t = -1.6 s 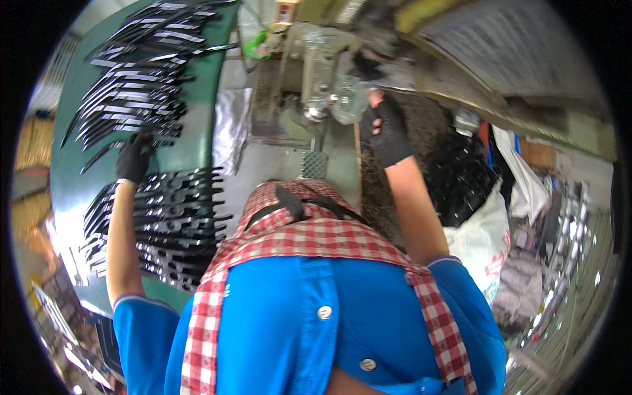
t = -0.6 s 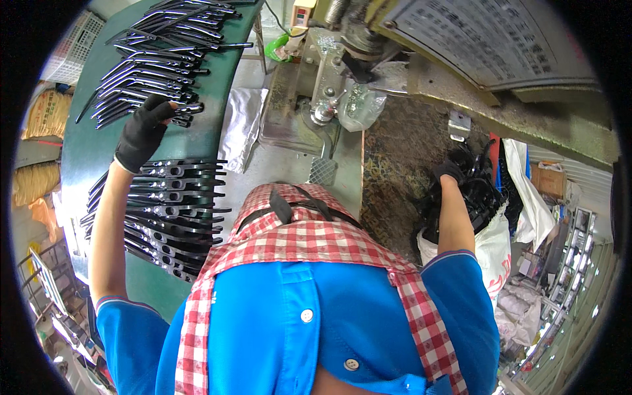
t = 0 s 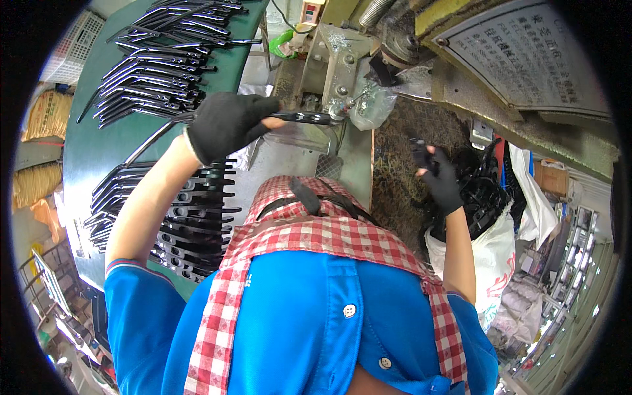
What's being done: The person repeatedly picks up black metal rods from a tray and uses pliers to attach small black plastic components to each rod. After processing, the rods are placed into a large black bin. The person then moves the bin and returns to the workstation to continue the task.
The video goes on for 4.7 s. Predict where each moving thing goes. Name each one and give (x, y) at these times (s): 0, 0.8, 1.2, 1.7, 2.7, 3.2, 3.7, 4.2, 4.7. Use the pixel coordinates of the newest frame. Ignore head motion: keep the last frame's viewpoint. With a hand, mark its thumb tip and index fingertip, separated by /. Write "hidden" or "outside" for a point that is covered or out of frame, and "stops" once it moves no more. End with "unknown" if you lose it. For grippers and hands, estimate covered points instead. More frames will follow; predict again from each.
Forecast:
bent black metal rod: (217, 117) (242, 110) (259, 77) (265, 64) (256, 59) (249, 74) (151, 172) (130, 204) hidden
black plastic end piece: (423, 157) (387, 142) (405, 110) (402, 108) (392, 121) (391, 114) (252, 157) (197, 204) hidden
thin metal guide pin: hidden hidden hidden hidden hidden hidden hidden (387, 87) (359, 99)
left hand: (275, 125)/(274, 107) (306, 133)/(296, 116) (327, 95)/(324, 77) (326, 91)/(321, 77) (312, 93)/(313, 71) (313, 92)/(314, 72) (174, 165)/(180, 157) (136, 198)/(134, 196) (149, 143)/(146, 135)
right hand: (422, 168)/(428, 148) (365, 158)/(380, 142) (379, 118)/(391, 101) (378, 120)/(392, 105) (381, 127)/(393, 111) (366, 113)/(369, 101) (367, 102)/(369, 103) (374, 98)/(376, 99) (380, 90)/(371, 99)

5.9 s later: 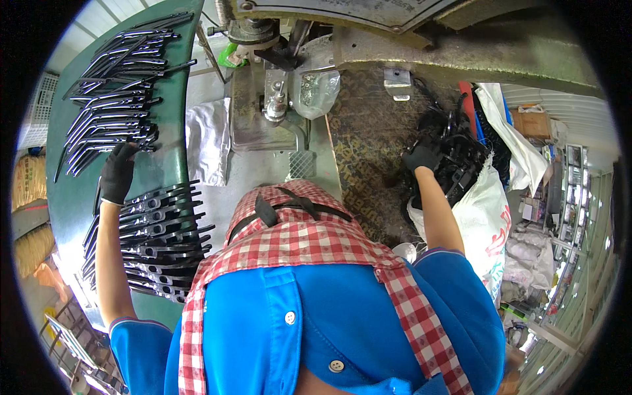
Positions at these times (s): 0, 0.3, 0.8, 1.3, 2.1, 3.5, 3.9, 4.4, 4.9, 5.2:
bent black metal rod: (115, 148) (154, 137) (178, 143) (181, 133) (186, 100) (188, 91) (177, 100) (143, 145) (119, 243) hidden
black plastic end piece: hidden (374, 125) (324, 136) (333, 119) (324, 88) (322, 97) (321, 92) (276, 106) (179, 233) hidden
thin metal guide pin: hidden hidden (287, 85) (287, 85) hidden hidden hidden hidden (325, 71) (284, 93)
left hand: (129, 155)/(132, 148) (170, 140)/(180, 120) (239, 143)/(235, 121) (228, 136)/(227, 114) (245, 101)/(241, 84) (247, 98)/(249, 82) (237, 102)/(234, 83) (192, 138)/(203, 122) (119, 235)/(117, 232) (117, 184)/(113, 178)
right hand: (411, 144)/(426, 141) (365, 133)/(379, 121) (310, 146)/(316, 128) (312, 136)/(325, 126) (310, 103)/(324, 86) (314, 114)/(317, 90) (313, 99)/(316, 94) (302, 91)/(310, 83) (317, 80)/(319, 79) (303, 72)/(308, 71)

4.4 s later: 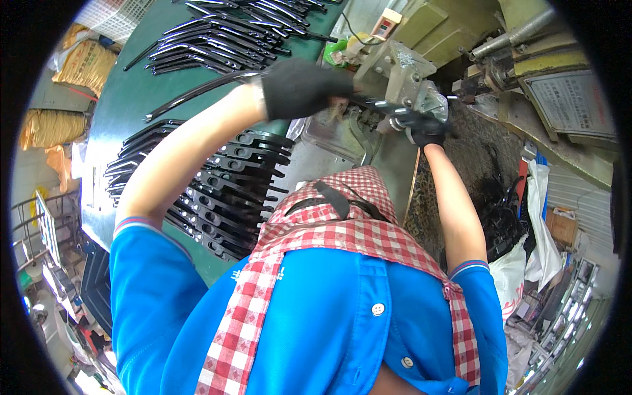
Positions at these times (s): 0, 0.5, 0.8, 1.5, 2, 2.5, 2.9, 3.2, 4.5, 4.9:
bent black metal rod: (276, 79) (170, 161) hidden hidden hidden hidden hidden hidden hidden hidden
black plastic end piece: (417, 118) (239, 184) hidden hidden hidden hidden hidden hidden hidden hidden
bent black metal rod: hidden hidden hidden (200, 78) (211, 71) (354, 99) (354, 118) (358, 119) (346, 59) (338, 66)
black plastic end piece: hidden hidden hidden hidden hidden (474, 162) (467, 162) (465, 161) (451, 125) (442, 123)
thin metal guide pin: hidden (437, 109) (425, 111) (426, 109) (428, 107) (428, 107) (428, 107) (428, 107) hidden hidden
left hand: (330, 101)/(346, 95) (175, 153)/(173, 150) (203, 105)/(201, 97) (202, 86)/(212, 71) (225, 77)/(239, 68) (403, 131)/(393, 116) (405, 145)/(389, 134) (407, 146)/(391, 136) (418, 101)/(402, 87) (404, 104)/(395, 92)
right hand: (406, 115)/(413, 112) (425, 113)/(426, 113) (438, 102)/(440, 104) (469, 196)/(473, 190) (501, 200)/(501, 195) (526, 173)/(519, 174) (517, 165)/(513, 166) (511, 159)/(506, 165) (465, 117)/(456, 114) (457, 113)/(448, 120)

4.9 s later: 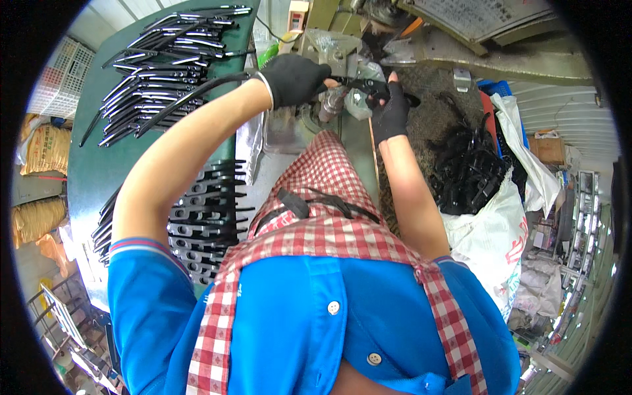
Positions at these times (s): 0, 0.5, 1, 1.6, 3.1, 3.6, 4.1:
bent black metal rod: (259, 75) (250, 79) (247, 85) (141, 206) hidden hidden hidden
black plastic end piece: (383, 91) (385, 95) (400, 73) (204, 203) hidden hidden hidden
bent black metal rod: hidden hidden hidden hidden hidden (153, 129) (171, 122)
left hand: (333, 87)/(323, 78) (303, 90)/(298, 78) (307, 88)/(321, 72) (152, 200)/(155, 191) (149, 154)/(149, 139) (158, 137)/(161, 131) (182, 125)/(189, 112)
right hand: (395, 76)/(388, 86) (373, 110)/(371, 108) (355, 100)/(356, 95) (362, 98)/(365, 96) (351, 131)/(357, 131) (436, 158)/(437, 158) (459, 165)/(460, 167)

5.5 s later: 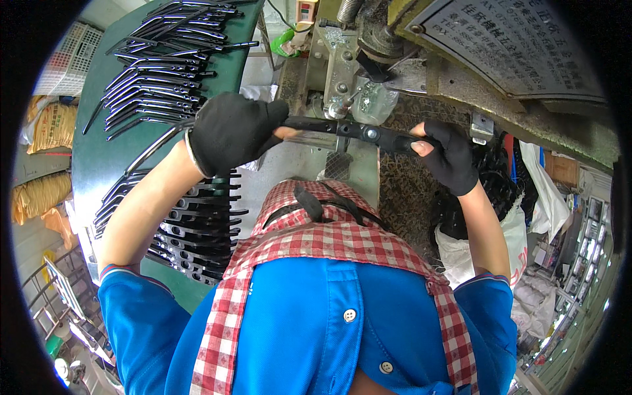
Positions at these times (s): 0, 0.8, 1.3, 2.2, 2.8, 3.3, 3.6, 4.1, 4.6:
bent black metal rod: (232, 120) (245, 79) (239, 62) (222, 65) (242, 68) (246, 76) (213, 101) (142, 153) hidden
black plastic end piece: (400, 142) (405, 104) (397, 94) (395, 90) (388, 109) (394, 112) (394, 99) (218, 140) hidden
thin metal guide pin: (355, 96) hidden hidden hidden hidden hidden hidden (380, 81) hidden
left hand: (289, 134)/(269, 121) (308, 90)/(293, 79) (312, 82)/(301, 69) (248, 75)/(233, 64) (283, 87)/(288, 68) (296, 85)/(306, 68) (278, 105)/(298, 87) (162, 154)/(169, 143) (165, 135)/(165, 118)
right hand: (407, 151)/(412, 135) (395, 117)/(400, 94) (384, 119)/(394, 102) (393, 101)/(398, 82) (383, 114)/(392, 99) (371, 121)/(371, 113) (360, 100)/(365, 92) (368, 93)/(368, 88) (359, 88)/(354, 90)

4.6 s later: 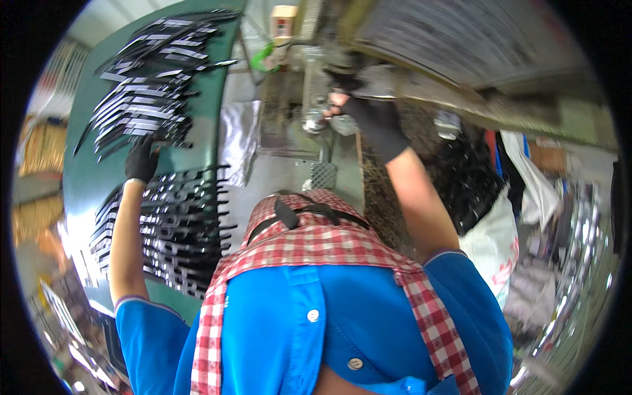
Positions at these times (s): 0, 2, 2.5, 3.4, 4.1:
bent black metal rod: (140, 143) (219, 138) (231, 98) (219, 97) (217, 101)
black plastic end piece: hidden (367, 137) (378, 113) (366, 118) (382, 99)
left hand: (155, 152)/(154, 135) (265, 147)/(250, 137) (278, 105)/(262, 96) (275, 105)/(271, 92) (287, 107)/(300, 89)
right hand: (337, 99)/(333, 101) (354, 153)/(370, 136) (356, 122)/(367, 107) (356, 131)/(367, 114) (348, 108)/(352, 105)

